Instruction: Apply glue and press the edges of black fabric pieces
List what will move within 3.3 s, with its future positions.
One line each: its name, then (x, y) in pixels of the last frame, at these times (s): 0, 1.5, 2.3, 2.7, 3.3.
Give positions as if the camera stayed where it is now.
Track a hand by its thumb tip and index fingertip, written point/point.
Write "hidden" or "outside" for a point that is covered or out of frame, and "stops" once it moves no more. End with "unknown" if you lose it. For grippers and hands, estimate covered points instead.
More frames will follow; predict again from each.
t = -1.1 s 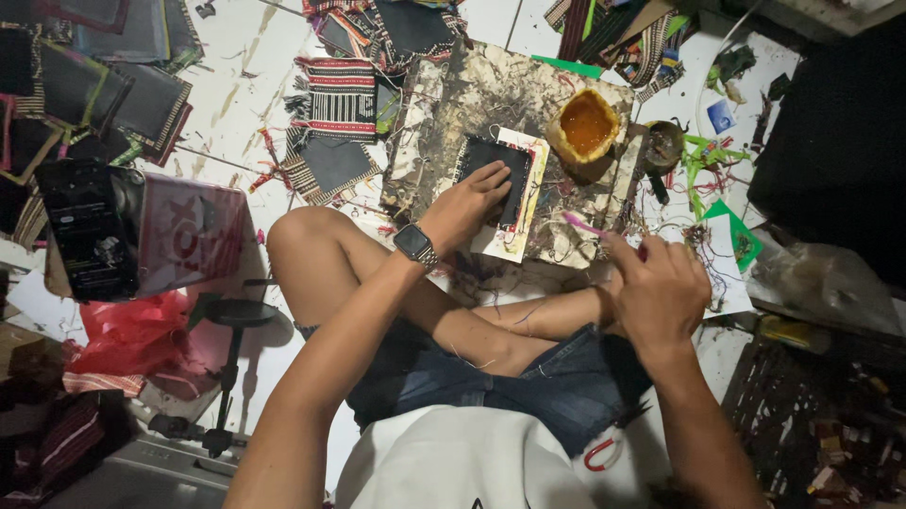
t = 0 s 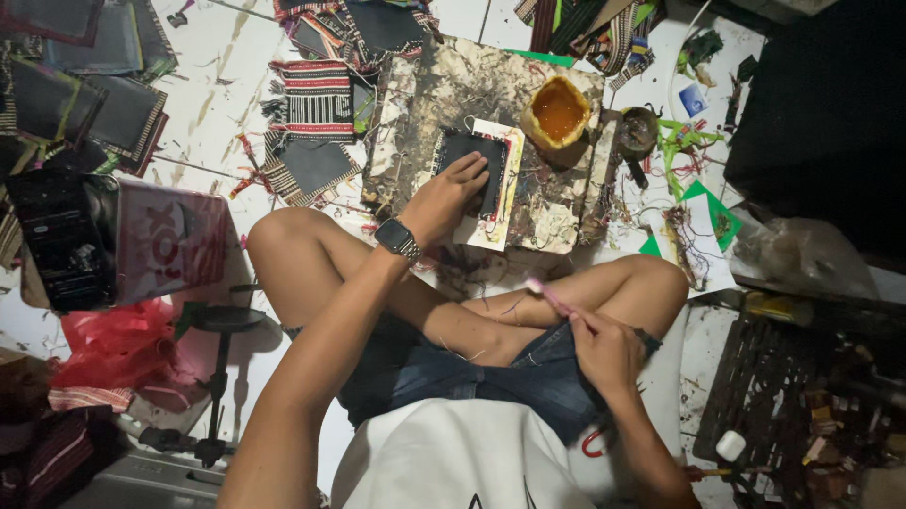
pink toothbrush: (558, 304) (539, 156) (598, 269) (604, 273) (604, 277)
left hand: (476, 198)/(489, 174) (476, 195)/(488, 174) (456, 204)/(437, 175) (472, 148)/(477, 130) (495, 152)/(482, 127)
right hand: (575, 314)/(576, 310) (561, 180)/(553, 166) (606, 291)/(607, 278) (614, 296)/(614, 284) (618, 300)/(615, 287)

